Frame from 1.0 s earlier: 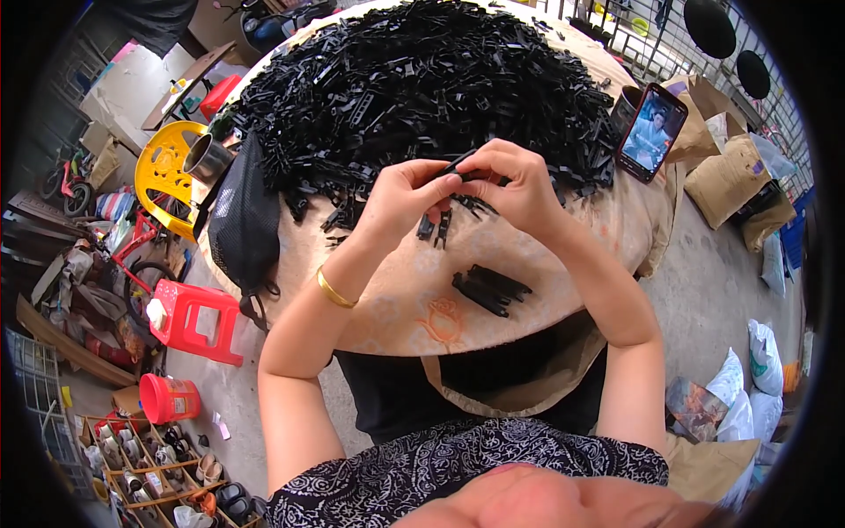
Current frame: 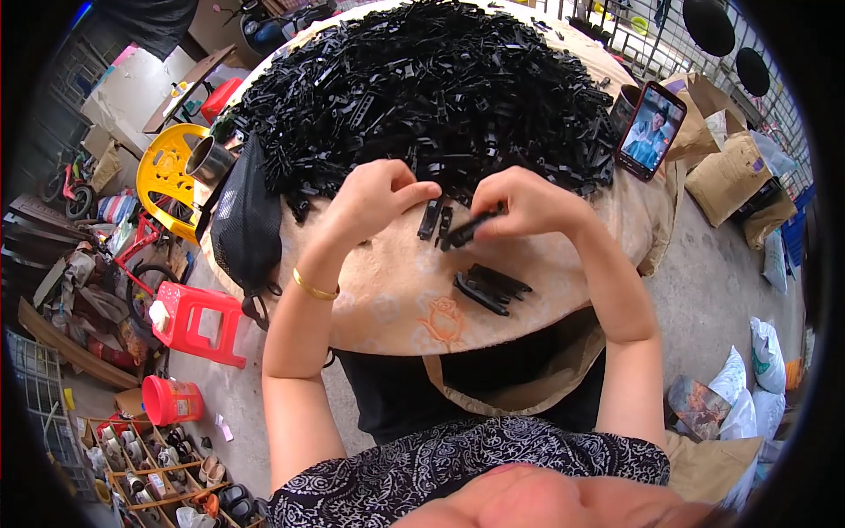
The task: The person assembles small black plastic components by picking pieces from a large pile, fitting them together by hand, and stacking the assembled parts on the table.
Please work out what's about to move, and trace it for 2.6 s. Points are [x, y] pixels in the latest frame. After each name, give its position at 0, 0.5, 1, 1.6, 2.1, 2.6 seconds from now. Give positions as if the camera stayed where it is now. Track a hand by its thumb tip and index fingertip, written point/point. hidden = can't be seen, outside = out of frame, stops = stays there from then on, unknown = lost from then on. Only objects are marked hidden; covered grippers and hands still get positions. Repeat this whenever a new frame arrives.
black plastic clip assembly: [473, 227] [479, 255] stops
flat black plastic piece: [429, 219] [425, 195] [445, 178] [458, 176] [457, 188] [475, 245]
narrow black plastic piece: [444, 224] [457, 208] [471, 191] [469, 179] [467, 191] [481, 247]
left hand: [434, 195]/[409, 194] [429, 198]/[413, 189] [451, 189]/[454, 168] [446, 186]/[449, 160] [449, 199]/[449, 179] [431, 176]/[427, 164]
right hand: [480, 233]/[476, 218] [446, 233]/[460, 215] [467, 177]/[461, 167] [469, 192]/[466, 169] [473, 194]/[471, 180] [473, 212]/[472, 200]

